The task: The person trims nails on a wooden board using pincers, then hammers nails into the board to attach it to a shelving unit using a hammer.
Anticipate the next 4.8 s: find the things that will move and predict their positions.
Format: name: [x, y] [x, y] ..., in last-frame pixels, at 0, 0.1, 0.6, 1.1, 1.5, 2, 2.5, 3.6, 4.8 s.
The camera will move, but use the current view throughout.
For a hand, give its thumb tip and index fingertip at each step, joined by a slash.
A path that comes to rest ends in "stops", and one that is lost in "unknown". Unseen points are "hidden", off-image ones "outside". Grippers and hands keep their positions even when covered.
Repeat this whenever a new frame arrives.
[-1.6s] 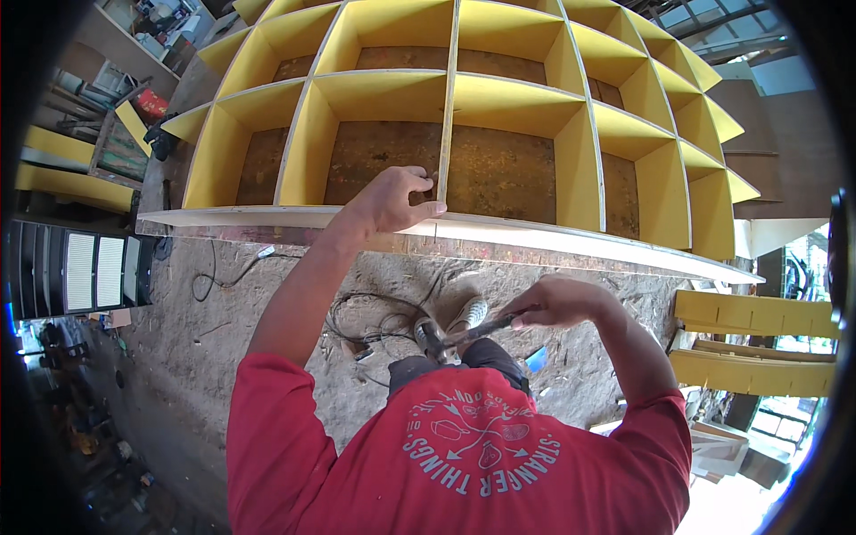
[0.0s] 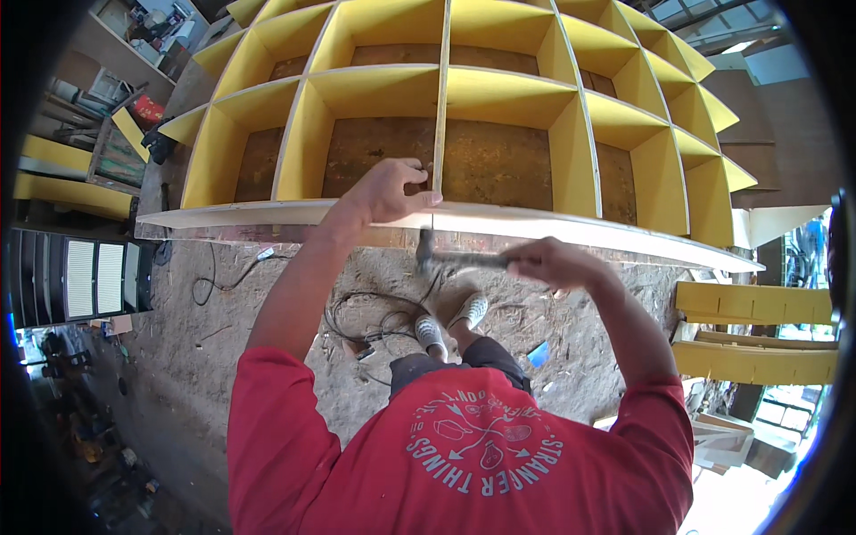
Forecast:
ball-peen hammer: [471, 259] [476, 332] [475, 269] [503, 284] [520, 297] [419, 311] [403, 333] [394, 293] [401, 243]
left hand: [435, 203]/[424, 185] [434, 203]/[421, 186] [434, 194]/[427, 194] [411, 198]/[409, 194] [427, 189]/[443, 157] [433, 185]/[446, 179] [446, 192]/[454, 175] [448, 195]/[454, 172] [446, 201]/[455, 176]
right hand: [511, 285]/[498, 274] [516, 319]/[501, 312] [514, 280]/[506, 268] [498, 329]/[507, 327] [482, 309]/[478, 293] [394, 310]/[390, 295] [385, 318]/[382, 300] [377, 291]/[370, 270] [375, 243]/[372, 245]

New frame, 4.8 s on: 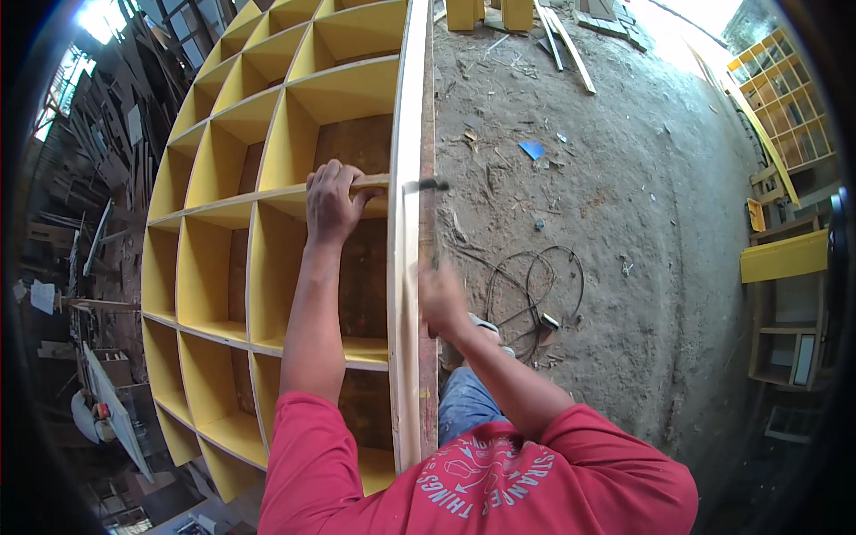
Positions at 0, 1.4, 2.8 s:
ball-peen hammer: [428, 234] [334, 88] [298, 120]
left hand: [384, 187]/[360, 179] [319, 132]/[309, 113] [358, 251]/[353, 252]
right hand: [430, 260]/[432, 268] [354, 152]/[358, 132] [330, 139]/[333, 134]

